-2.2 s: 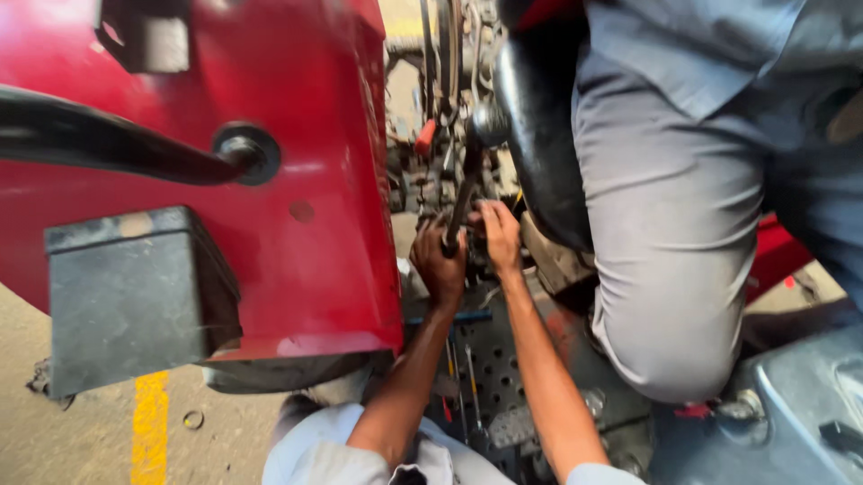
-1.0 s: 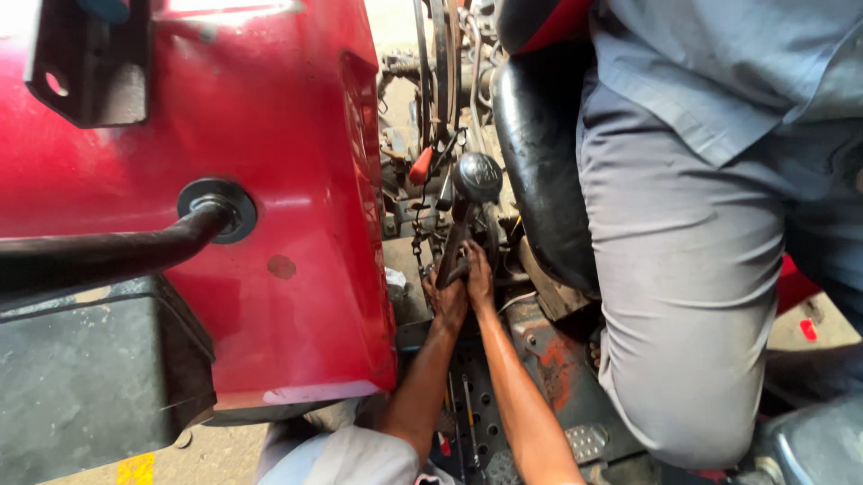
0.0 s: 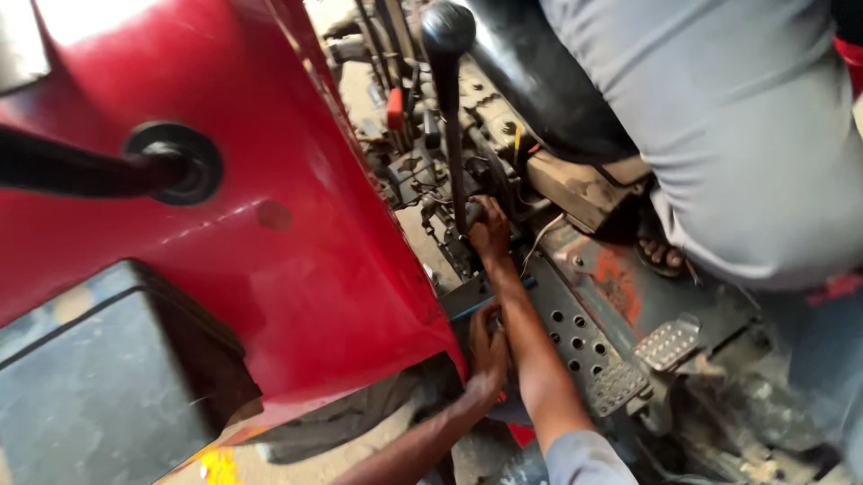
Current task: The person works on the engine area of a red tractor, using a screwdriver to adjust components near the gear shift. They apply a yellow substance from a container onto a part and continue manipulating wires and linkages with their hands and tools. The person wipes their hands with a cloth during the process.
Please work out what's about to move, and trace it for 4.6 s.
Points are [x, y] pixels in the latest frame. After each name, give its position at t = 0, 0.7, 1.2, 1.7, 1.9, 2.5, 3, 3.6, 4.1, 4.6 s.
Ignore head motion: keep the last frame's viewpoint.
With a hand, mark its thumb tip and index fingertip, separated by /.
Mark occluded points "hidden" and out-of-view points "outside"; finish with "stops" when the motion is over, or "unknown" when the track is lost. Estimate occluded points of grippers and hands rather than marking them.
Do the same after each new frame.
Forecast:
left hand: [504, 332]/[500, 308] [461, 194]/[465, 194] [473, 189]/[470, 193] [478, 185]/[474, 184] [473, 188]/[472, 184] [476, 193]/[470, 194] [466, 206]/[456, 205] [469, 192]/[458, 204] [472, 192]/[455, 206] [471, 177]/[467, 184]
right hand: [470, 217]/[472, 199] [503, 238]/[500, 223] [494, 221]/[487, 194] [500, 213]/[487, 187] [496, 210]/[483, 186] [494, 204]/[479, 186] [494, 202]/[492, 192] [492, 198]/[486, 206] stops

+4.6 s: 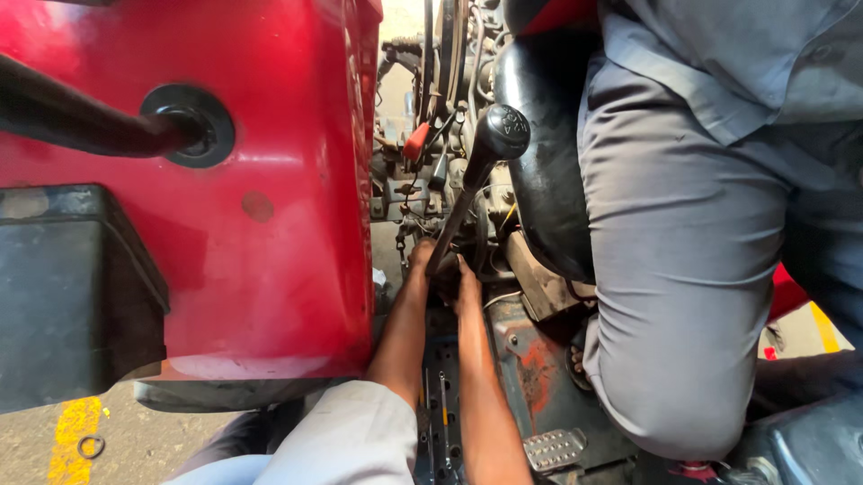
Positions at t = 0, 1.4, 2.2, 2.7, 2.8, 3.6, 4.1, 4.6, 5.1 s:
blue T-handle socket wrench: [429, 401] [429, 401] [429, 401] [429, 401] [429, 401] [429, 401] [429, 401] [429, 401] [408, 416]
left hand: [452, 233]/[445, 235] [458, 231]/[461, 234] [425, 260]/[426, 259] [421, 257]/[422, 254] [420, 257]/[421, 252] [416, 258]/[418, 259] [423, 264]/[426, 250] [443, 281]/[419, 255] [434, 316]/[417, 285]
right hand: [461, 254]/[448, 261] [455, 254]/[440, 257] [437, 275]/[444, 250] [434, 270]/[442, 250] [431, 272]/[443, 247] [439, 289]/[460, 257] [442, 286]/[460, 254] [456, 290]/[459, 274] [415, 382]/[428, 375]

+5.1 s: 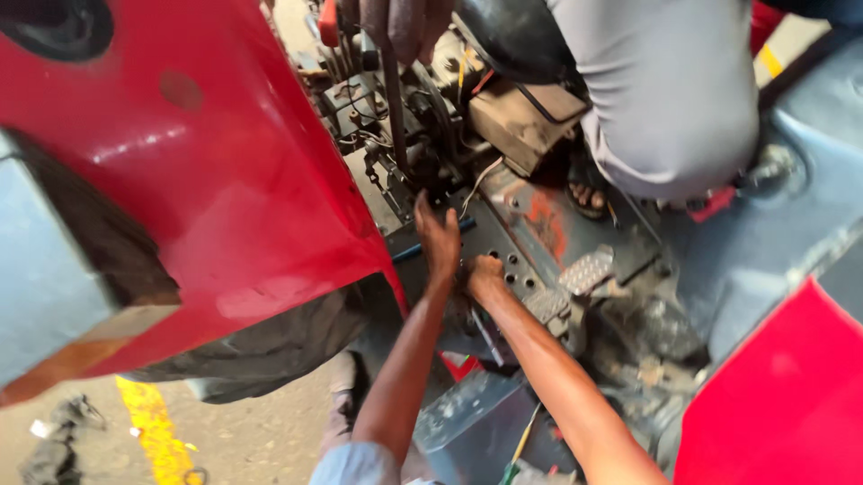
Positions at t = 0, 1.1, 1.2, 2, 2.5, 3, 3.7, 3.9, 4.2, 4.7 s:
blue T-handle socket wrench: [472, 307] [539, 247] [560, 270] outside outside outside outside stops
green-handled screwdriver: [520, 451] [520, 451] [520, 451] [520, 451] outside hidden hidden hidden outside hidden
left hand: [450, 211]/[422, 192] [454, 402]/[462, 399] [476, 416]/[480, 409] [615, 453]/[609, 456] outside [559, 482]/outside outside outside outside outside
right hand: [465, 285]/[473, 274] [522, 261]/[533, 252] [535, 290]/[548, 281] outside outside outside outside outside outside outside

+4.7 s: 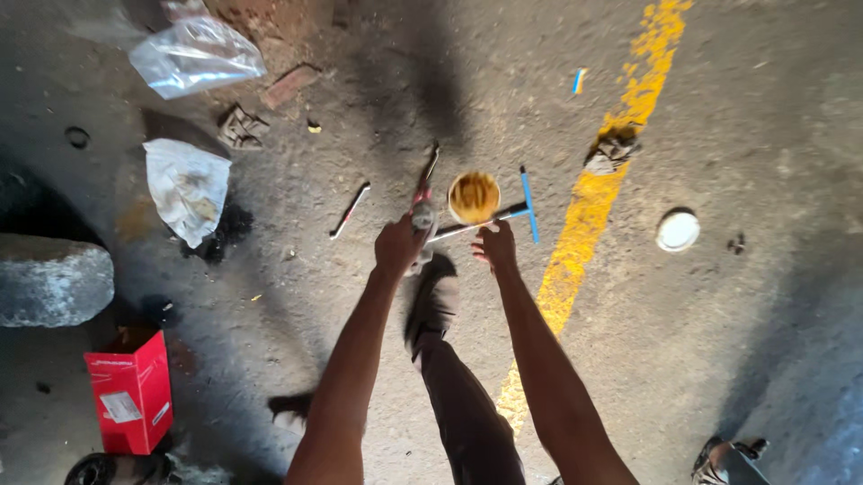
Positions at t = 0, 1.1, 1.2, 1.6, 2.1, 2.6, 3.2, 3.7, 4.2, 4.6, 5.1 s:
dirty cloth rag: [422, 232] [494, 285] [465, 282] [482, 255] [522, 380] [402, 406] outside [600, 340] [638, 334] outside outside
red-handled pliers: [422, 195] [485, 260] stops
green-handled screwdriver: hidden [403, 241] [410, 259] [445, 302] [529, 278] stops
plastic bottle with yellow cap: outside outside outside outside outside outside [438, 465] [531, 342] [599, 270] [555, 316] [555, 316]
left hand: [426, 227]/[411, 223] [388, 246]/[394, 232] [417, 258]/[422, 251] [429, 320]/[420, 305] [252, 414]/[205, 388] outside [426, 484]/[401, 431] [534, 389]/[515, 353] [529, 405]/[511, 383] [621, 476]/[615, 443] outside
right hand: [481, 227]/[491, 218] [505, 269]/[482, 254] [479, 258]/[460, 249] [543, 243]/[529, 236] [540, 320]/[528, 329] [468, 343]/[447, 335] outside [553, 355]/[564, 334] [628, 283]/[642, 273] [647, 314]/[649, 299] outside

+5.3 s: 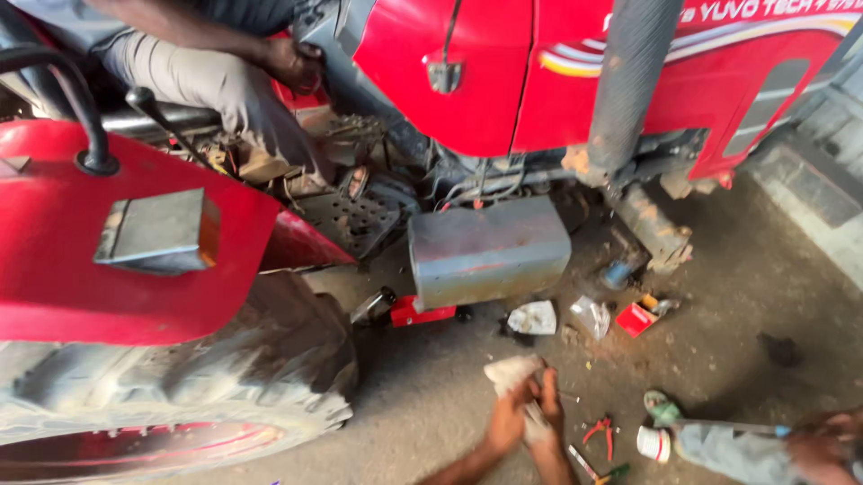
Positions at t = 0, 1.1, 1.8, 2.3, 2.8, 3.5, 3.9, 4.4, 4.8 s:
dirty cloth rag: [519, 384] [460, 380] [472, 390] [437, 407] [417, 393] [432, 371] [492, 389] [455, 340] [485, 362]
left hand: [530, 393]/[538, 377] [460, 329]/[472, 338] [467, 340]/[502, 339] [464, 347]/[493, 334] [447, 330]/[473, 326] [455, 332]/[469, 323] [481, 366]/[478, 347] [459, 337]/[456, 321] [484, 380]/[484, 363]
right hand: [553, 372]/[532, 357] [506, 386]/[492, 371] [483, 369]/[491, 343] [460, 367]/[454, 348] [448, 383]/[450, 359] [460, 386]/[459, 358] [493, 355]/[493, 333] [452, 368]/[467, 335] [498, 338]/[503, 318]

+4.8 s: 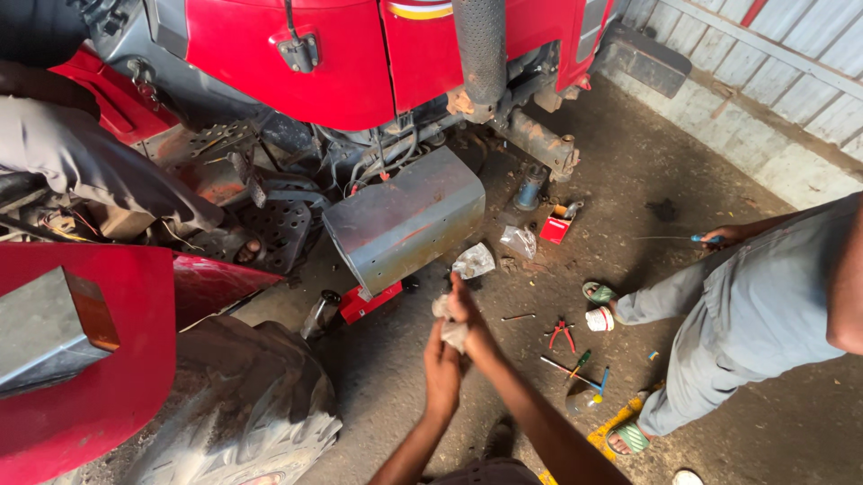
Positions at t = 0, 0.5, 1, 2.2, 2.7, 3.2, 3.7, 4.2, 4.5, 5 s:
dirty cloth rag: [452, 321] [423, 307] [454, 337] [433, 309] [479, 350] [441, 346] [452, 354] [450, 362] [437, 331] [417, 313]
left hand: [456, 338]/[451, 322] [426, 298]/[413, 277] [454, 346]/[457, 315] [442, 298]/[432, 276] [481, 340]/[471, 307] [441, 306]/[439, 290] [448, 324]/[448, 306] [448, 342]/[429, 308] [443, 330]/[439, 308] [415, 292]/[416, 287]
right hand: [456, 294]/[455, 273] [433, 329]/[426, 302] [458, 298]/[450, 278] [450, 318]/[437, 294] [483, 282]/[467, 263] [456, 327]/[440, 313] [460, 313]/[452, 316] [414, 336]/[406, 324] [357, 339]/[352, 318] [363, 349]/[362, 314]

